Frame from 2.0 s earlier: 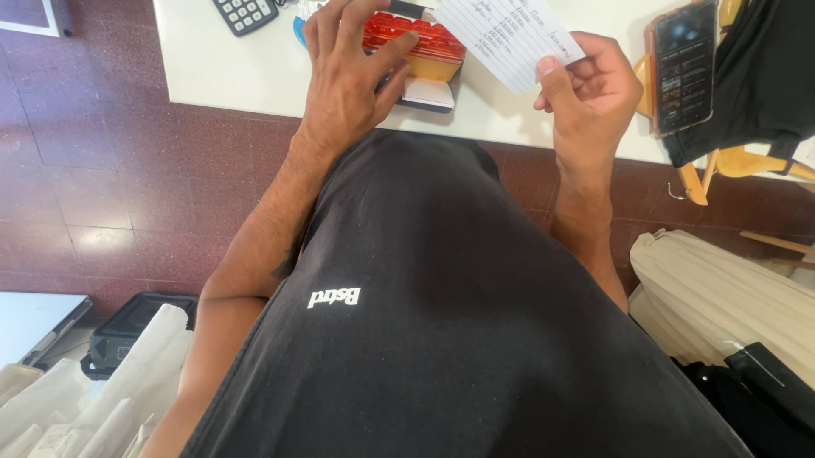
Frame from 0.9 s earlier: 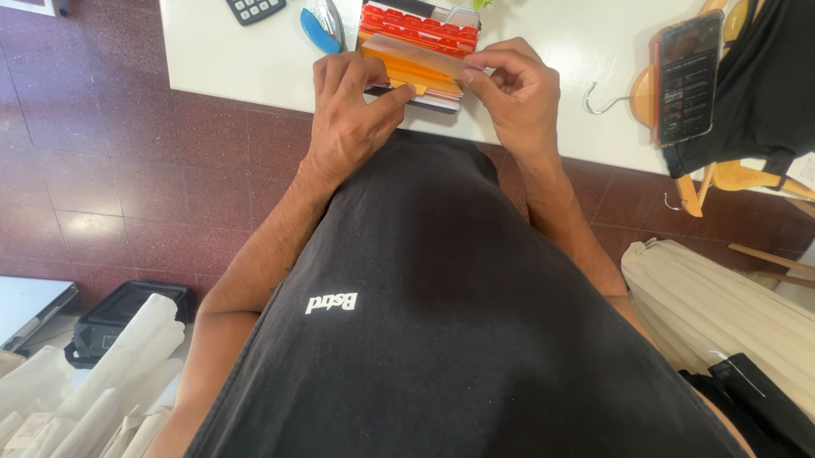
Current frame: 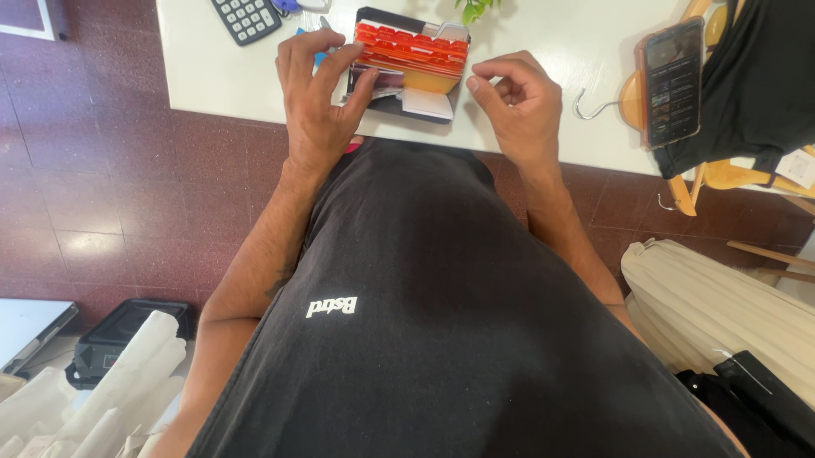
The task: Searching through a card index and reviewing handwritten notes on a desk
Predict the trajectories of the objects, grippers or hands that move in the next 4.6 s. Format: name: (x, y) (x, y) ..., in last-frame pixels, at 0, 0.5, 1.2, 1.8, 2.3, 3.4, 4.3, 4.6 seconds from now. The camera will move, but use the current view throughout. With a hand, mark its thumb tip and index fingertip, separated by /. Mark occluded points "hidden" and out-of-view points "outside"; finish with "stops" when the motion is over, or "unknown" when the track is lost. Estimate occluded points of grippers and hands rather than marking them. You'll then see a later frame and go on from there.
card index box with red and orange dividers: (409, 66) (409, 66) (409, 66) (409, 66) (409, 66) (425, 81) (453, 90) (453, 90)
left hand: (373, 65)/(359, 47) (391, 90)/(338, 10) (399, 85)/(370, 9) (407, 68)/(371, 9) (363, 79)/(349, 65) (409, 121)/(370, 13) outside outside/(389, 4)
right hand: (472, 78)/(475, 71) (423, 119)/(480, 39) (417, 127)/(482, 36) (432, 108)/(465, 35) (454, 81)/(463, 51) (446, 138)/(481, 34) (505, 153)/(540, 102) (512, 157)/(538, 127)

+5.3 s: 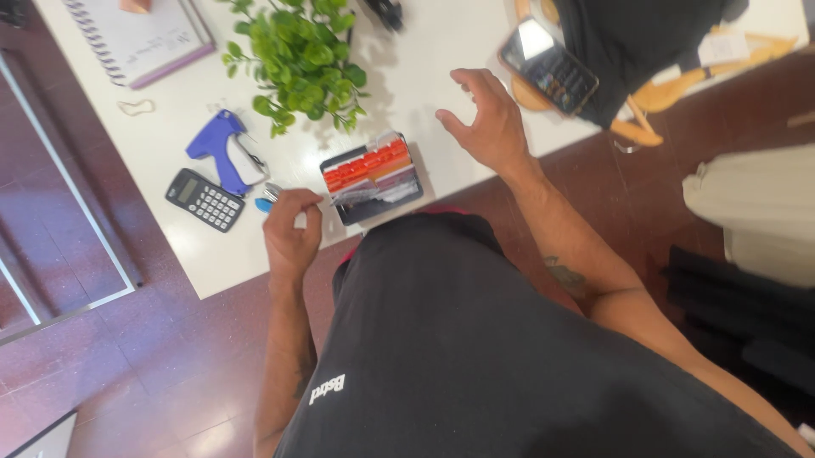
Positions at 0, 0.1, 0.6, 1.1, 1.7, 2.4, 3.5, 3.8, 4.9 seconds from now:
blue-handled scissors: hidden hidden outside outside (413, 61) (442, 81) (400, 133) (365, 152) (328, 169)
left hand: (308, 205)/(320, 201) (307, 213)/(320, 208) (306, 233)/(317, 226) (305, 209)/(315, 203) (291, 195)/(303, 191) (336, 202)/(317, 188) (361, 202)/(336, 184) (362, 206)/(334, 187) (357, 201)/(334, 188)
right hand: (442, 114)/(453, 78) (438, 90)/(450, 46) outside (453, 11)/outside (400, 64)/(410, 22) (434, 73)/(435, 50) (401, 124)/(410, 104) (357, 152)/(354, 138) (337, 168)/(316, 164)

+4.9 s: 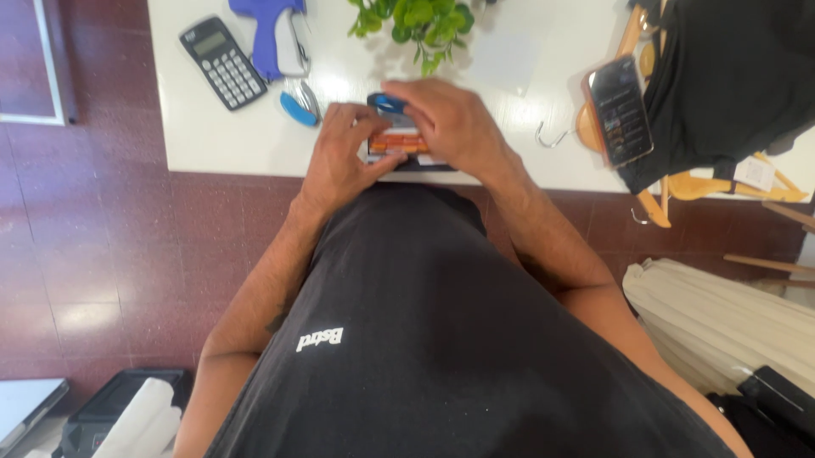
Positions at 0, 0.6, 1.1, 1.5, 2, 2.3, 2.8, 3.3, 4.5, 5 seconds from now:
bunch of handwritten index cards: hidden hidden hidden (410, 148) (399, 153) (399, 145) (408, 128) (410, 115) (408, 108) (416, 106)
white lined index card with short notes: hidden hidden hidden hidden hidden hidden hidden hidden (469, 73) (504, 72)
left hand: (404, 153)/(387, 128) (384, 147)/(370, 125) (383, 149)/(380, 126) (396, 165)/(390, 161) (394, 172)/(390, 170) (393, 171)/(392, 165) (398, 130)/(377, 107) (392, 125)/(389, 107) (385, 117)/(380, 108) (395, 116)/(384, 102)
right hand: (405, 108)/(389, 93) (459, 133)/(464, 119) (452, 141)/(456, 124) (442, 138)/(442, 131) (415, 155)/(424, 148) (426, 143)/(421, 136) (442, 113)/(453, 95) (455, 82)/(474, 79) (506, 64)/(530, 77) unknown

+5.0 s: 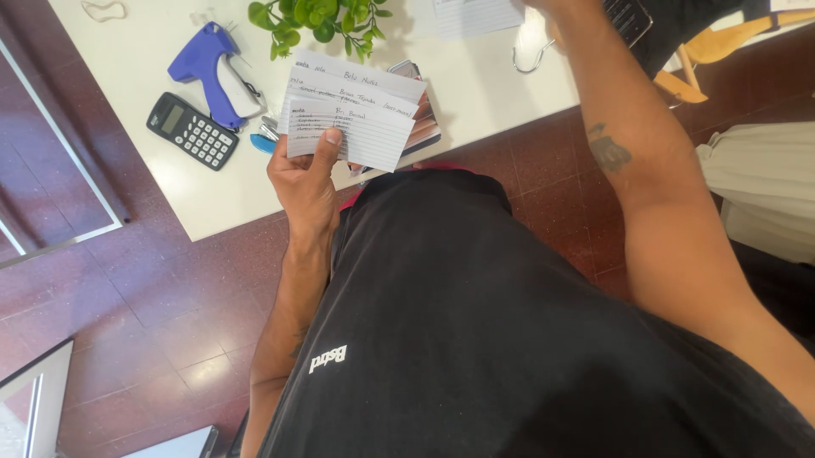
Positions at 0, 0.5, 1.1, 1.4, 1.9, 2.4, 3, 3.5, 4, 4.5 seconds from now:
bunch of handwritten index cards: (353, 111) (344, 114) (348, 114) (354, 125) (331, 132) (329, 134) (332, 137) (329, 129) (330, 126) (335, 118)
white lined index card with short notes: (419, 41) (456, 24) (456, 24) (456, 24) (455, 4) (455, 4) (462, 10) outside hidden hidden
left hand: (340, 128)/(325, 119) (336, 132)/(325, 125) (335, 135)/(334, 134) (339, 136)/(335, 134) (315, 143)/(302, 134) (320, 143)/(306, 130) (321, 147)/(307, 134) (315, 143)/(306, 131) (317, 140)/(310, 129) (325, 142)/(323, 131)

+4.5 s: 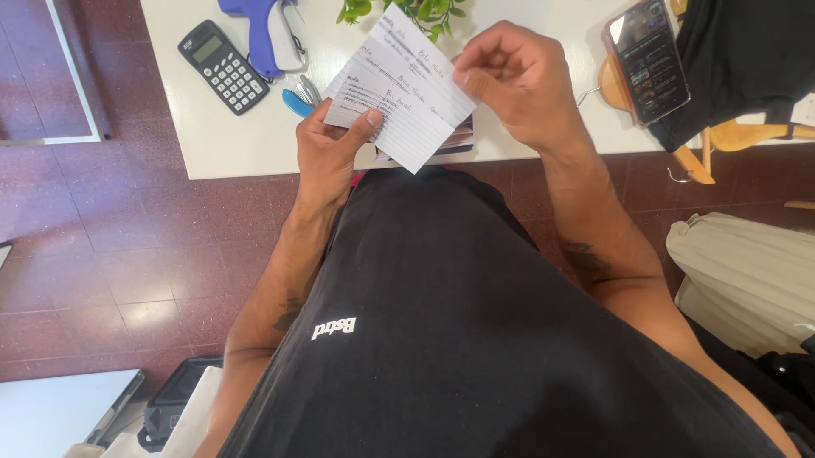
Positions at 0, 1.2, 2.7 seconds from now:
bunch of handwritten index cards: (400, 92) (397, 97) (439, 177)
left hand: (378, 113)/(376, 101) (380, 125)/(371, 104) (419, 198)/(389, 132)
right hand: (453, 73)/(459, 63) (430, 94)/(438, 98) (472, 166)/(450, 139)

